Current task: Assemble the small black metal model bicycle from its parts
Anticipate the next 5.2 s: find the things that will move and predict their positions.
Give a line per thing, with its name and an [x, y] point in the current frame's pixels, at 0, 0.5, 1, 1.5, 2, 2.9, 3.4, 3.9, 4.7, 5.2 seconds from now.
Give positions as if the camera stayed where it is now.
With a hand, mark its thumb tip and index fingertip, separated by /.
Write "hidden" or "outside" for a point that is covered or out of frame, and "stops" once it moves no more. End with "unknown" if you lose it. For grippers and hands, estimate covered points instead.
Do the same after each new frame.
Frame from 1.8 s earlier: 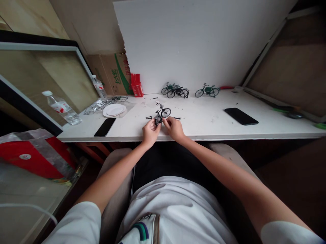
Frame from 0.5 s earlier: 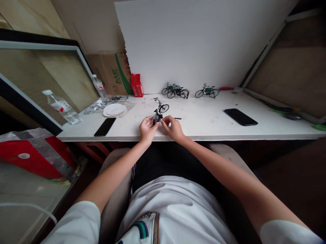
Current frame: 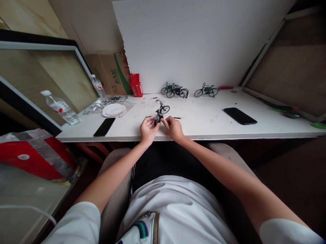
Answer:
small black model bicycle: [161, 113] [158, 112] [161, 113] [159, 113] [163, 115] [167, 118] [170, 119] stops
left hand: [161, 123]/[154, 119] [159, 122]/[151, 118] [162, 123]/[153, 119] [158, 119]/[151, 115] [159, 119]/[156, 117] [158, 119]/[157, 120] [160, 120]/[159, 121] stops
right hand: [162, 118]/[165, 124] [161, 121]/[162, 122] [163, 118]/[165, 128] [165, 122]/[161, 121] [164, 124]/[158, 124] [163, 125]/[160, 126] [161, 123]/[159, 124] [163, 120]/[162, 121] [161, 122]/[162, 124] [161, 123]/[162, 125]

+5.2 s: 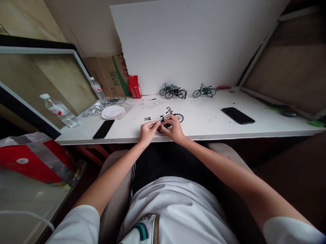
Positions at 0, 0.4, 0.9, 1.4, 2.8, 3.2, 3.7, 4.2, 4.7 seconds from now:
small black model bicycle: [170, 119] [169, 119] [161, 115] [161, 116] [163, 115] stops
left hand: [161, 122]/[160, 121] [160, 122]/[160, 121] [154, 118]/[154, 119] [155, 119]/[154, 119] [156, 119]/[155, 120] [157, 121]/[155, 120] stops
right hand: [160, 124]/[161, 126] [160, 124]/[160, 125] [161, 124]/[163, 120] [162, 123]/[163, 125] [163, 124]/[163, 125] [162, 125]/[165, 126] [162, 125]/[166, 128] stops

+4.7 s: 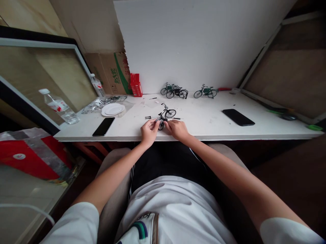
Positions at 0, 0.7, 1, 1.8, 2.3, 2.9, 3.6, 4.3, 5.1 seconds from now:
small black model bicycle: [165, 117] [164, 115] [164, 116] [163, 114] [160, 116] stops
left hand: [160, 121]/[158, 119] [158, 120]/[156, 119] [159, 120]/[157, 119] [159, 120]/[156, 119] [158, 119]/[155, 121] [159, 119]/[155, 121] [165, 126]/[157, 120] stops

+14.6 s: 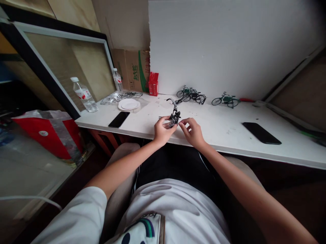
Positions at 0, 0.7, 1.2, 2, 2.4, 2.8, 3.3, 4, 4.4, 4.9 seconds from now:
small black model bicycle: [175, 113] [176, 113] [176, 113] [177, 112] [178, 112] [181, 112] [183, 112] [187, 112] stops
left hand: [180, 124]/[172, 118] [181, 124]/[174, 119] [181, 124]/[174, 118] [181, 123]/[174, 116] [182, 123]/[175, 117] [182, 124]/[176, 117] [180, 124]/[177, 118] [128, 119]/[126, 114] [128, 119]/[125, 114] [118, 122]/[116, 119]
right hand: [180, 124]/[180, 125] [181, 124]/[181, 124] [182, 123]/[182, 126] [181, 122]/[182, 122] [181, 122]/[180, 116] [181, 122]/[181, 121] [180, 122]/[180, 122] [182, 121]/[182, 122] stops

